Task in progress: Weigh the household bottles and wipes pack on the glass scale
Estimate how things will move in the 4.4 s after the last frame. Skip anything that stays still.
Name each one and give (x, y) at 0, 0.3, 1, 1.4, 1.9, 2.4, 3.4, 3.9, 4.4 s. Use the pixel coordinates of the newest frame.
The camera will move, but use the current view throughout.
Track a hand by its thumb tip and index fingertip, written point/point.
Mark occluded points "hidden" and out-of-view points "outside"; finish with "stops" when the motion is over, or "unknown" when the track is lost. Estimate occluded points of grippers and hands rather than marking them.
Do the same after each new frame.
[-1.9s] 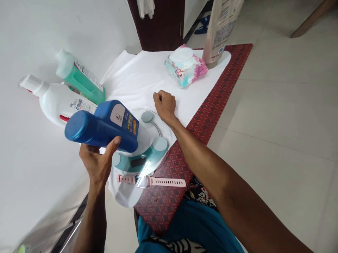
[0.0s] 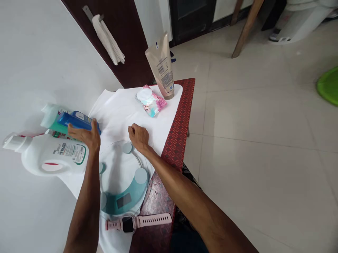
pink and white wipes pack: (151, 100) (151, 100) (121, 127) (92, 152) (108, 176) (110, 172) (103, 128) stops
beige squeeze tube: (162, 69) (162, 69) (162, 69) (162, 69) (162, 69) (162, 69) (162, 69) (162, 69) (145, 66)
left hand: (98, 116)/(75, 120) (152, 91)/(130, 87) unknown

